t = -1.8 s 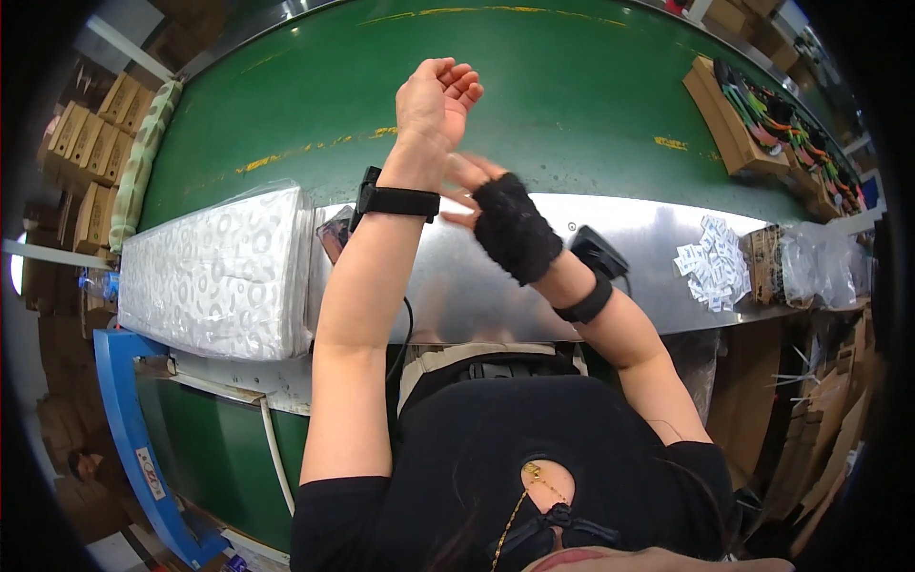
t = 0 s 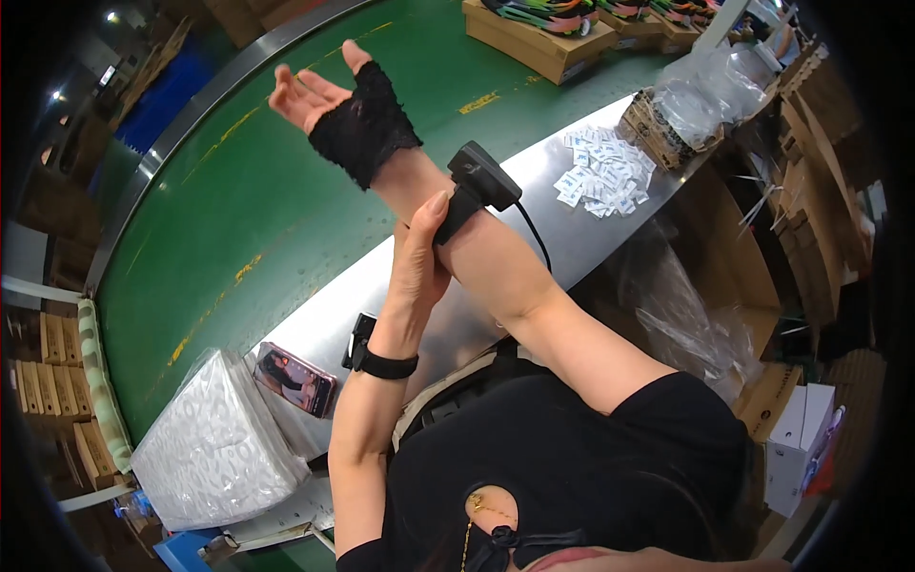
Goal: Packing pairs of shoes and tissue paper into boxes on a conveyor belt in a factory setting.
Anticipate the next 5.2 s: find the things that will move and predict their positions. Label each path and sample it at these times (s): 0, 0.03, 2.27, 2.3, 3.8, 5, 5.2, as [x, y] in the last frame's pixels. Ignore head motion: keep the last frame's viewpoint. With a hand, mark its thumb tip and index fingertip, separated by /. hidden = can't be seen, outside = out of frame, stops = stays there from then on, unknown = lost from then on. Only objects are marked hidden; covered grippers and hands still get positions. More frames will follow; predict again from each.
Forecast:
brown cardboard shoe box: [535, 46] [535, 46] [535, 46] [535, 46] [392, 139] [377, 148] [377, 148]
black sneaker with neon trim: [540, 14] [540, 14] [350, 127] [349, 128] [416, 281] stops
black sneaker with neon trim: hidden hidden [373, 78] [372, 79] [420, 349] stops
small white desiccant packet: hidden hidden hidden hidden hidden [492, 223] [428, 150]
left hand: [430, 196]/[456, 187] [433, 198]/[459, 188] [340, 353]/[342, 345] [342, 357]/[343, 348] [398, 211]/[383, 188] [250, 450]/[222, 456] [230, 447]/[223, 450]
right hand: [357, 46]/[310, 74] [362, 39]/[310, 63] [398, 139]/[401, 109] [395, 142]/[404, 117] [480, 87]/[485, 88] [514, 216]/[510, 214] [456, 159]/[446, 144]

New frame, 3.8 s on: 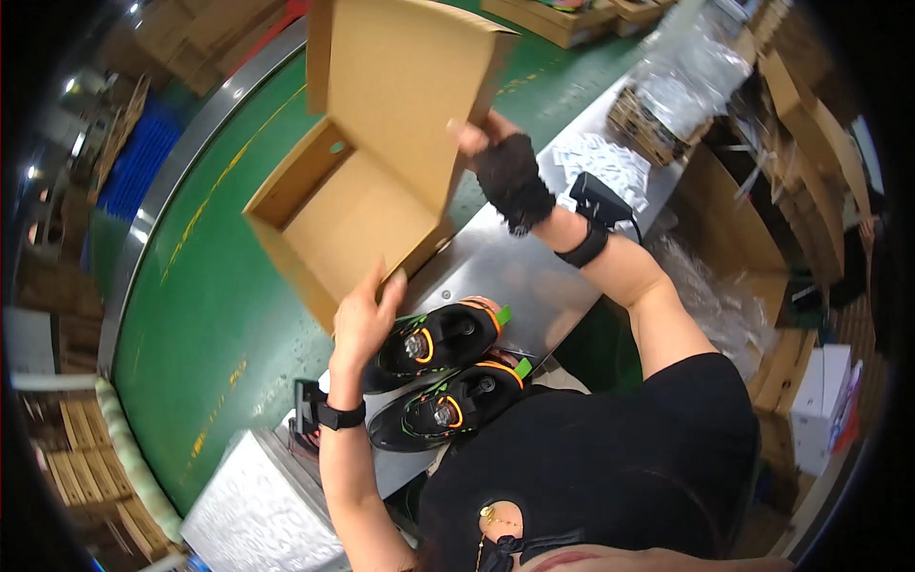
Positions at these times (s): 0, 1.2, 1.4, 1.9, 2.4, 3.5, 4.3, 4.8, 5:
brown cardboard shoe box: [369, 200] [356, 205] [356, 205] [356, 205] [356, 205] [356, 205] [356, 205] [356, 205] [350, 264]
black sneaker with neon trim: [436, 340] [436, 340] [436, 340] [436, 340] [436, 340] [413, 345] [317, 205] [348, 276] hidden
small white desiccant packet: hidden [489, 267] [410, 216] [336, 276] [336, 276] hidden hidden hidden hidden
patterned white tissue sheet: [265, 515] [265, 515] [260, 521] [225, 531] [226, 207] [382, 156] [328, 191] [345, 159] [357, 166]
left hand: [392, 279]/[371, 254] [296, 508]/[270, 516] [277, 510]/[270, 512] [180, 562]/[185, 559] [272, 201]/[236, 189] [311, 294]/[318, 287] [230, 342]/[227, 332] [322, 224]/[319, 222] [370, 252]/[348, 253]
right hand: [452, 132]/[457, 126] [510, 250]/[506, 250] [440, 212]/[427, 199] [415, 256]/[389, 257] [314, 180]/[323, 183] [514, 407]/[506, 375] [326, 205]/[337, 194] [395, 257]/[379, 221] [424, 253]/[408, 220]

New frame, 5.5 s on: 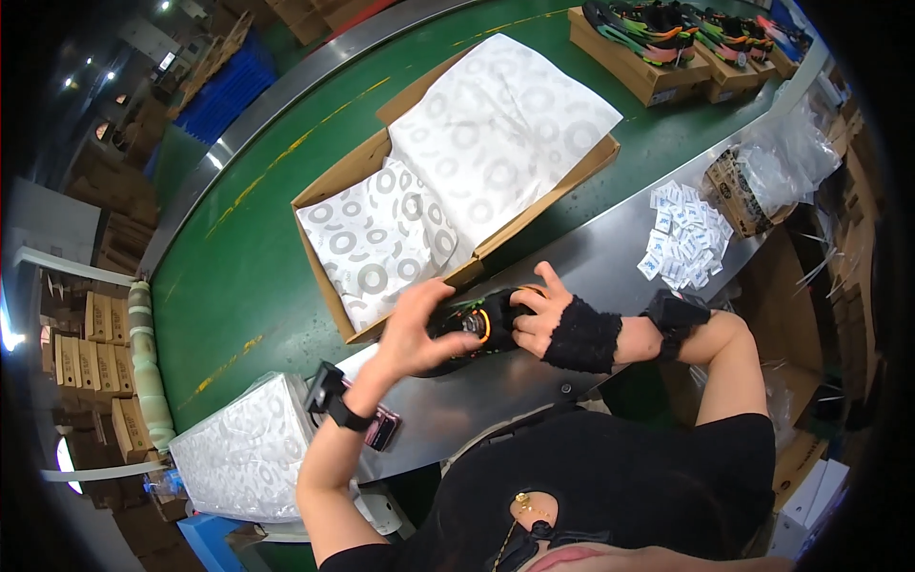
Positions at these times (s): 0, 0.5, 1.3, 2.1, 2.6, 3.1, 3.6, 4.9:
brown cardboard shoe box: [429, 236] [429, 236] [365, 215] [378, 229] [213, 448] hidden hidden hidden
black sneaker with neon trim: [479, 326] [378, 251] hidden hidden hidden hidden hidden hidden
brown cardboard shoe box: [640, 71] [640, 71] [640, 71] [640, 71] [640, 71] [640, 71] [631, 73] [578, 141]
black sneaker with neon trim: [636, 36] [636, 36] [636, 36] [636, 36] [636, 36] [636, 36] [636, 36] [483, 159]
black sneaker with neon trim: [658, 17] [658, 17] [658, 17] [658, 17] [658, 17] [658, 17] [658, 17] [521, 107]
left hand: [468, 340]/[449, 292] [366, 255]/[372, 252] [281, 269]/[302, 265] [322, 273]/[351, 256] [249, 513]/[239, 489] [309, 406]/[305, 386] [500, 374]/[459, 320] [466, 339]/[437, 307]
right hand: [530, 337]/[529, 332] [469, 302]/[460, 256] [466, 210]/[434, 189] [463, 227]/[417, 217] [521, 238]/[501, 211] [597, 121]/[607, 120] [625, 87]/[629, 94] [539, 188]/[558, 167]

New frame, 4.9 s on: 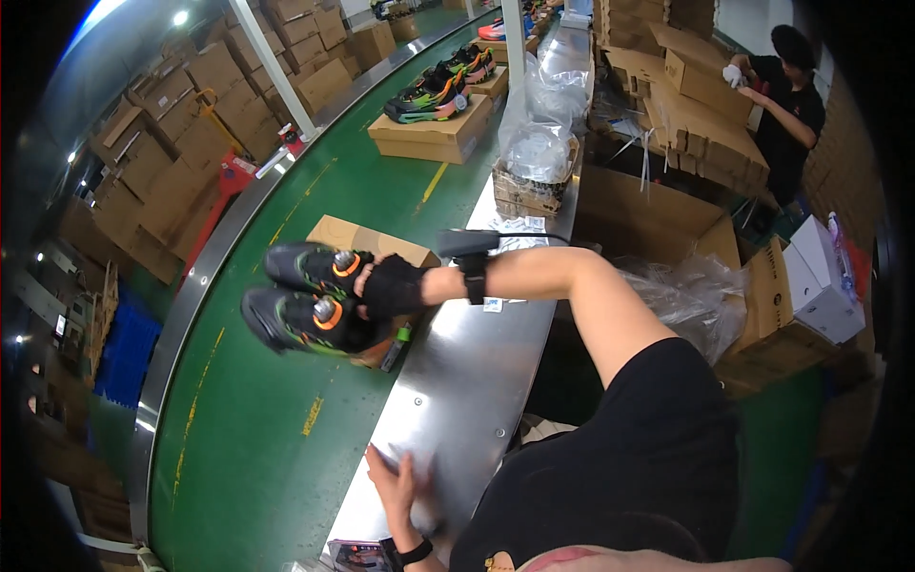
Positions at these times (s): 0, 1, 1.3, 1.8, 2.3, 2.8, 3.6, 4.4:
brown cardboard shoe box: [372, 265] [337, 298] [342, 296] [335, 324] stops
black sneaker with neon trim: [315, 323] [439, 472] stops
black sneaker with neon trim: [322, 269] [402, 432] stops
small white desiccant packet: hidden hidden hidden hidden [470, 282] [441, 284] hidden hidden
patterned white tissue sheet: hidden hidden hidden hidden hidden hidden [233, 380] [356, 305]
left hand: [407, 456]/[372, 448] [333, 382]/[309, 375] [359, 404]/[347, 402] [322, 479]/[313, 469] outside outside [224, 372]/[222, 365] [281, 463]/[299, 477]
right hand: [368, 316]/[372, 292] [375, 356]/[341, 322] [409, 223]/[408, 222] [476, 316]/[478, 312] [469, 301]/[473, 291] [449, 284]/[443, 279] [268, 377]/[264, 353] [427, 179]/[438, 143]

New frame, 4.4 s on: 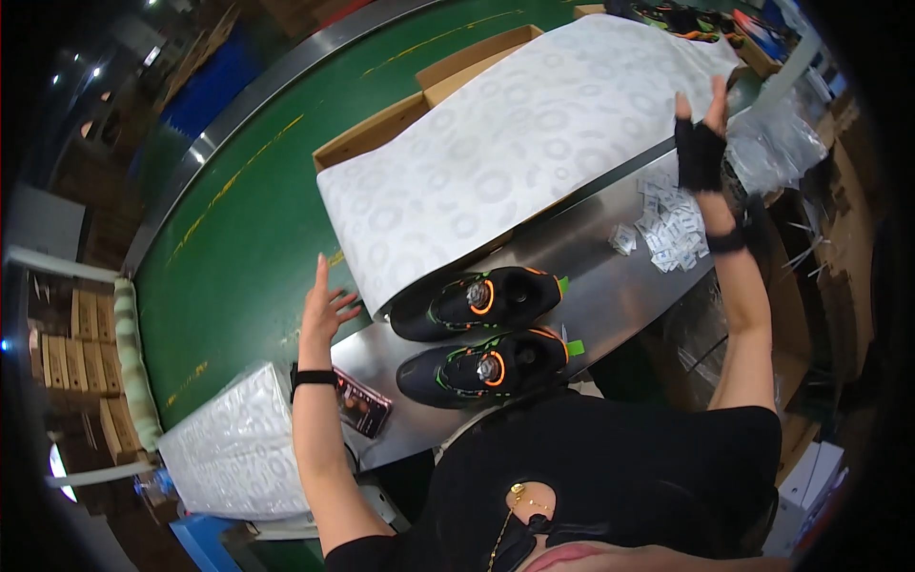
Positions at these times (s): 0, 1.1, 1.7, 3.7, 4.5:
brown cardboard shoe box: [407, 129] [407, 129] [416, 198] [369, 205] [409, 214]
black sneaker with neon trim: [475, 302] [407, 192] hidden hidden hidden
patterned white tissue sheet: [515, 150] [441, 151] [481, 138] hidden hidden
left hand: [320, 259]/[327, 278] [279, 203]/[286, 192] [427, 232]/[420, 223] [303, 240]/[321, 231] [339, 236]/[361, 226]
right hand: [672, 98]/[704, 79] [403, 182]/[421, 190] [488, 223]/[503, 206] [433, 225]/[411, 207] [473, 257]/[455, 226]

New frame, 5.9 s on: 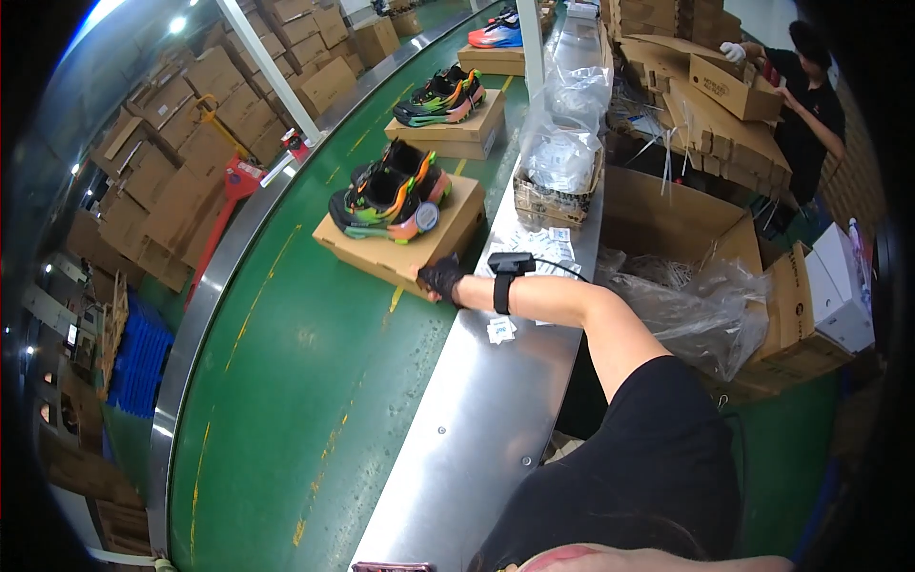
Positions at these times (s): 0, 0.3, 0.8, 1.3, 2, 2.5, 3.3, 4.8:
brown cardboard shoe box: [405, 240] [375, 339] [348, 422] [348, 422] [348, 422] [309, 374] [348, 379] [331, 383]
pair of black neon-trimmed sneakers: [390, 193] [353, 299] [323, 362] [313, 374] [450, 479] [456, 473] stops
small white desiccant packet: hidden hidden hidden hidden hidden hidden [495, 325] [366, 394]
left hand: outside/[283, 552] outside outside outside [320, 481]/[328, 476] [281, 432]/[300, 421] [321, 474]/[309, 473] unknown
right hand: [409, 270]/[425, 280] [394, 387]/[406, 388] [337, 352]/[345, 327] [348, 373]/[345, 351] [460, 449]/[456, 434] [392, 403]/[342, 365] [505, 334]/[501, 319] [398, 397]/[391, 403]

